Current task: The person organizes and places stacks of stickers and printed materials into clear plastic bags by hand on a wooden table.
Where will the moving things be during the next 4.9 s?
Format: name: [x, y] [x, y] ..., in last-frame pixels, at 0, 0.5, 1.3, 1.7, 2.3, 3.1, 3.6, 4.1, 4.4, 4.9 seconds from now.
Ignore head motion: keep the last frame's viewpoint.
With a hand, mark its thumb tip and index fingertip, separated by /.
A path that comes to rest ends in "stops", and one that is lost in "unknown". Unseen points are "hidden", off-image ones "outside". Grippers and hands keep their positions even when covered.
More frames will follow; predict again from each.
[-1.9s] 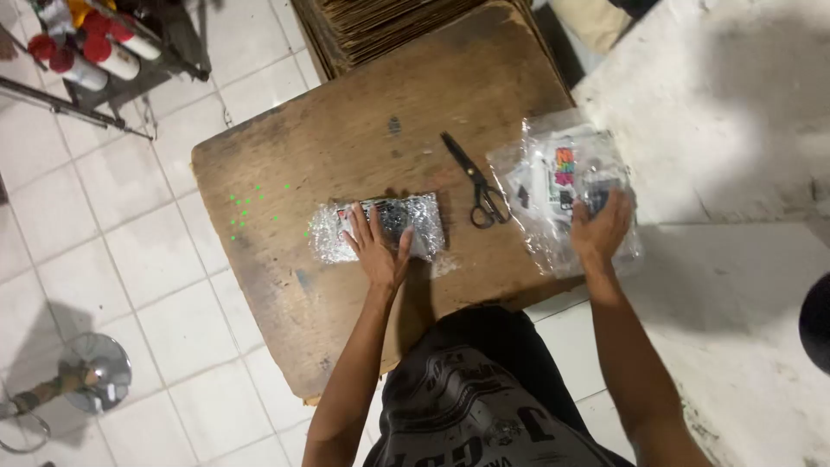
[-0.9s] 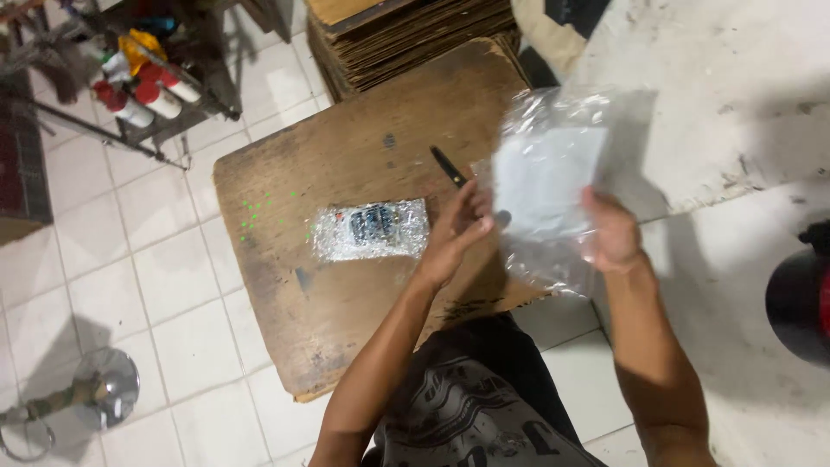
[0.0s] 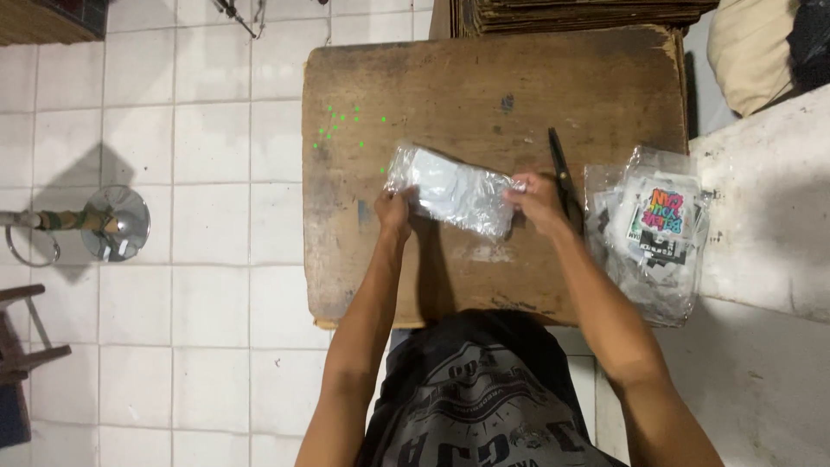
folded clear bag of stickers with a blue-black design: hidden hidden hidden hidden hidden [450, 213] [458, 195] [455, 134] hidden hidden
folded clear bag of white-backed stickers: [453, 191] [450, 195] [450, 195] [450, 195] [450, 195] [453, 204] [461, 188] [464, 129] stops
clear bag of stickers with multicolored lettering: [661, 221] [661, 221] [684, 236] [608, 215] [554, 177] [328, 240] [322, 255] [353, 212] [355, 193] [352, 208]
left hand: [418, 186]/[407, 186] [392, 210]/[358, 201] [550, 256]/[541, 231] [587, 204]/[581, 187] [549, 194]/[535, 170] [252, 262]/[288, 212] [251, 280]/[280, 235] [274, 233]/[317, 194] [290, 216]/[323, 181] [302, 256]/[306, 192]
right hand: [503, 194]/[511, 178] [601, 223]/[645, 209] [727, 255]/[725, 248] [665, 272]/[652, 237] [580, 230]/[597, 195] [469, 268]/[494, 201] [457, 222]/[453, 181] [471, 151]/[447, 117] [410, 200]/[416, 147] [407, 197]/[399, 195]

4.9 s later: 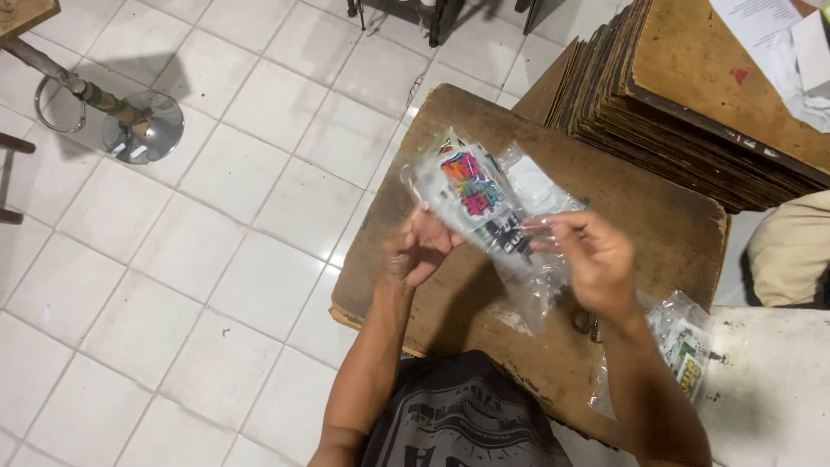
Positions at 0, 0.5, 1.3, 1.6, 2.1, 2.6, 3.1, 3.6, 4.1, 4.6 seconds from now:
clear bag of stickers with multicolored lettering: [482, 214] [576, 224] [564, 224] [558, 223] [511, 240] [452, 262] [453, 263] stops
left hand: [422, 233]/[442, 182] [515, 216]/[507, 190] [509, 195]/[496, 176] [500, 191]/[495, 176] [484, 172]/[472, 169] [404, 290]/[405, 284] [409, 323]/[405, 309] [405, 323]/[401, 309] [389, 313]/[387, 303] [441, 284]/[430, 260]
right hand: [555, 227]/[543, 223] [679, 236]/[646, 225] [677, 266]/[703, 219] [678, 252]/[702, 228] [560, 277]/[577, 265] [427, 330]/[431, 311] [430, 329]/[428, 327] [436, 320]/[436, 323] [537, 282]/[542, 277] [448, 279]/[444, 264]

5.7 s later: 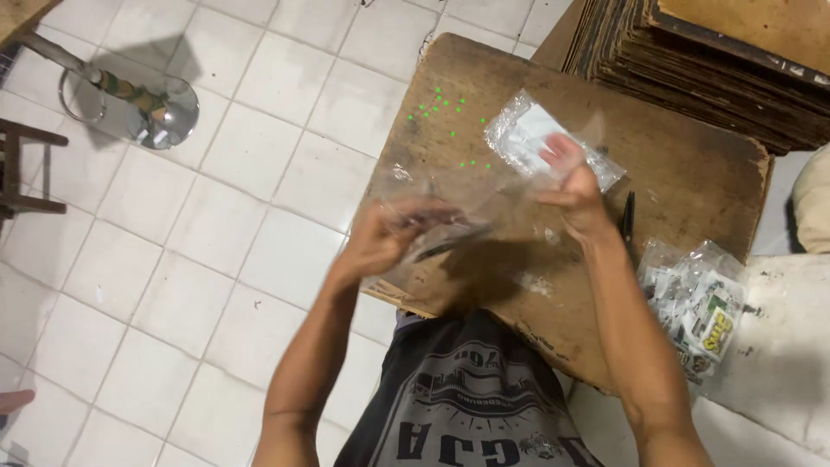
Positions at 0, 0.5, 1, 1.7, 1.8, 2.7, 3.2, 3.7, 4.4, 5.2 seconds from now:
clear bag of stickers with multicolored lettering: [447, 231] [516, 169] [501, 222] [456, 235] [455, 237] [456, 229] [454, 209] [458, 209] [458, 208] [457, 222]
left hand: [436, 226]/[453, 207] [375, 178]/[381, 173] [396, 147]/[405, 132] [395, 308]/[401, 297] [397, 310]/[402, 300] [386, 271]/[394, 269] [398, 206]/[402, 213] [404, 191]/[401, 200] [413, 173]/[406, 167] [394, 239]/[394, 238]
right hand: [523, 197]/[547, 144] [624, 168]/[617, 160] [608, 147]/[601, 137] [515, 316]/[502, 304] [517, 312]/[506, 299] [515, 266]/[508, 260] [499, 252]/[499, 227] [514, 203]/[516, 202] [501, 190]/[507, 186] [512, 261]/[506, 257]

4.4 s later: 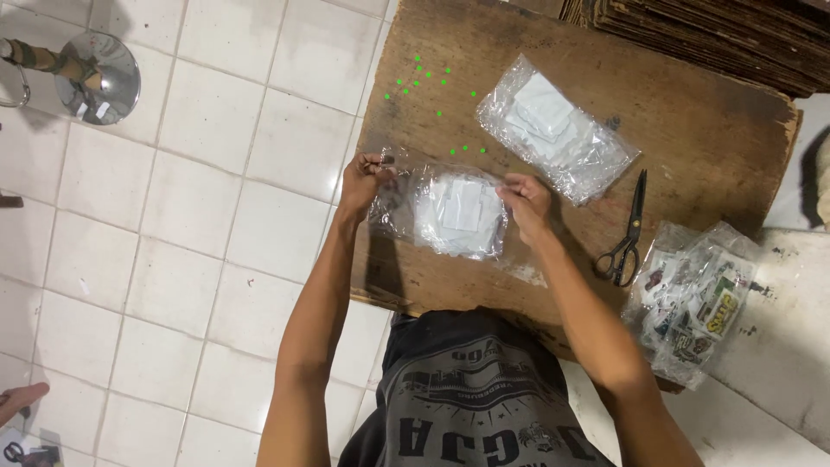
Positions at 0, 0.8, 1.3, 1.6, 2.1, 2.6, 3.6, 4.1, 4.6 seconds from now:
clear bag of stickers with multicolored lettering: [449, 210] [449, 234] [442, 253] [440, 252] [441, 251] [439, 245] [439, 241] [452, 252] [452, 252]
clear bag of stickers with yellow lettering: [708, 304] [708, 304] [708, 304] [708, 304] [708, 304] [708, 304] [708, 304] [708, 304] [718, 321]
left hand: [395, 170]/[386, 163] [380, 259]/[380, 258] [357, 281]/[368, 264] [364, 291]/[385, 271] [379, 282]/[381, 273] [375, 269]/[369, 251] [422, 270]/[403, 232] [418, 268]/[405, 234] [625, 334]/[604, 303]
right hand: [497, 187]/[503, 180] [511, 271]/[505, 265] [506, 309]/[492, 295] [502, 309]/[492, 303] [493, 306]/[490, 303] [495, 270]/[497, 266] [458, 278]/[464, 244] [636, 305]/[686, 302] [700, 352]/[699, 341]

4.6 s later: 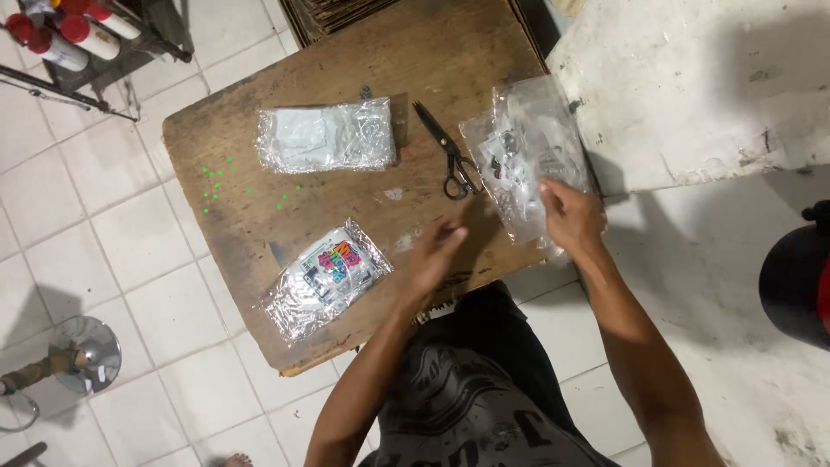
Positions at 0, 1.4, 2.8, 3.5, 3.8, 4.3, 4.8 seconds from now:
clear bag of stickers with multicolored lettering: [327, 278] [420, 144] [488, 84] stops
clear bag of stickers with yellow lettering: [545, 158] [277, 238] [338, 242] [347, 254] [345, 256] [340, 248] [319, 262]
left hand: [462, 231]/[450, 218] [263, 260]/[251, 243] [336, 289]/[314, 273] [355, 197]/[353, 188] [351, 197]/[354, 196] [338, 191]/[331, 189] [330, 294]/[315, 272]
right hand: [542, 193]/[538, 186] [426, 178]/[428, 148] [373, 237]/[362, 218] [377, 218]/[372, 200] [376, 234]/[365, 217] [361, 220]/[362, 192] [371, 243]/[368, 241]

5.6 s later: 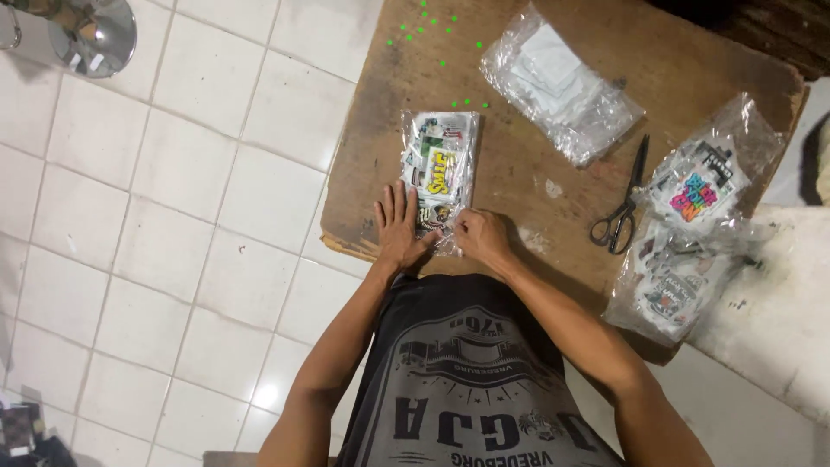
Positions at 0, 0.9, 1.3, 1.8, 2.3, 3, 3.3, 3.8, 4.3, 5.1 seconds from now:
clear bag of stickers with yellow lettering: [438, 175] [441, 180] [443, 189] [451, 187] [449, 201] [501, 203] [506, 132] [530, 114] [717, 123] [473, 386]
left hand: [443, 235]/[413, 189] [437, 242]/[413, 191] [429, 236]/[413, 187] [468, 203]/[434, 164] [419, 163]/[449, 169] [451, 180]/[476, 147] [454, 139]/[471, 109] [403, 99]/[406, 52] [525, 90]/[537, 69] [579, 115]/[707, 7]
right hand: [457, 230]/[457, 228] [485, 189]/[486, 183] [483, 183]/[497, 169] [514, 165]/[514, 160] [506, 144]/[507, 141] [739, 71]/[746, 70] outside [829, 54]/[787, 77] outside [629, 262]/[523, 111]

